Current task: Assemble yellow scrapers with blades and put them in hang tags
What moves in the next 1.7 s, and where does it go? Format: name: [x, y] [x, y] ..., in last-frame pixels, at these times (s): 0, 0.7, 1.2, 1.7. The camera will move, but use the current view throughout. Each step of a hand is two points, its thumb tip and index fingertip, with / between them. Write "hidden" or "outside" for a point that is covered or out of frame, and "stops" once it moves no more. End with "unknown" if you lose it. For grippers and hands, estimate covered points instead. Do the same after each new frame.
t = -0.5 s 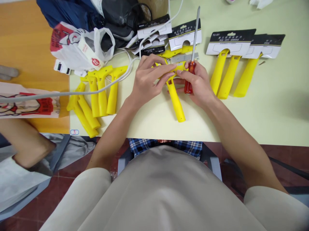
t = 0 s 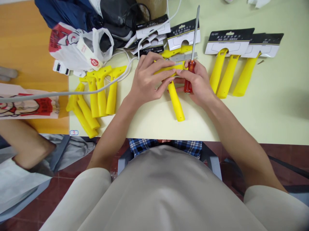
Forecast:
yellow scraper with blade: [172, 89] [177, 79] [185, 63] [178, 57]
red-handled screwdriver: [193, 58] [210, 47] [231, 39] [232, 31]
left hand: [172, 80]/[176, 75] [187, 79]/[189, 63] [193, 68]/[201, 41] [183, 54]/[176, 42]
right hand: [174, 69]/[183, 70] [187, 53]/[194, 61] [205, 47]/[203, 56] [197, 62]/[198, 62]

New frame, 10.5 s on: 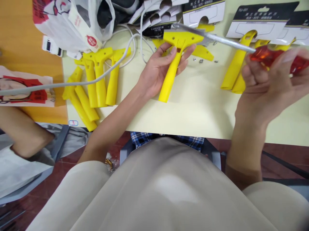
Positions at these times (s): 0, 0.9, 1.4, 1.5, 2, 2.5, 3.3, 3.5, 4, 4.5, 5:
red-handled screwdriver: [251, 50] [214, 82] [208, 86] [209, 86] [212, 85] [217, 90] [221, 94] [222, 95] [222, 95] [267, 75] [260, 75]
left hand: [177, 53]/[173, 45] [174, 52]/[172, 40] [172, 55]/[172, 38] [173, 53]/[172, 38] [170, 47]/[172, 36] [175, 48]/[173, 28] [175, 50]/[175, 27] [175, 48]/[170, 39] [176, 50]/[170, 43] [180, 52]/[178, 41] [182, 55]/[186, 34]
right hand: [288, 57]/[279, 60] [243, 94]/[234, 101] [234, 99]/[230, 103] [235, 99]/[230, 103] [236, 99]/[235, 103] [242, 105]/[242, 110] [242, 110]/[245, 112] [242, 110]/[247, 113] [245, 110]/[249, 114] outside/[302, 92] [303, 78]/[300, 83]

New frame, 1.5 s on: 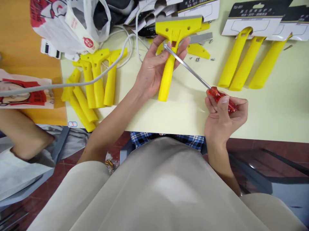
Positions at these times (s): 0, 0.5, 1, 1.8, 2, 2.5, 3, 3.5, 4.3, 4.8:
yellow scraper with blade: [172, 55] [169, 55] [169, 55] [170, 56] [169, 56] [170, 56] [173, 57] [176, 60] [177, 62] [178, 63]
red-handled screwdriver: [205, 84] [209, 83] [213, 88] [218, 91] [218, 93] [219, 93] [263, 72] [256, 71] [249, 75] [245, 78]
left hand: [168, 53]/[166, 37] [166, 46]/[166, 35] [170, 47]/[167, 27] [170, 49]/[169, 27] [170, 47]/[164, 38] [172, 49]/[164, 42] [175, 51]/[172, 40] [177, 54]/[180, 33] [177, 56]/[179, 33] [179, 58]/[185, 34]
right hand: [231, 97]/[227, 100] [232, 96]/[232, 100] [238, 102]/[239, 107] [238, 107]/[243, 109] [238, 107]/[244, 110] [242, 106]/[246, 111] [307, 80]/[299, 87] [298, 73]/[296, 78] [290, 74]/[286, 77] [287, 74]/[279, 76]

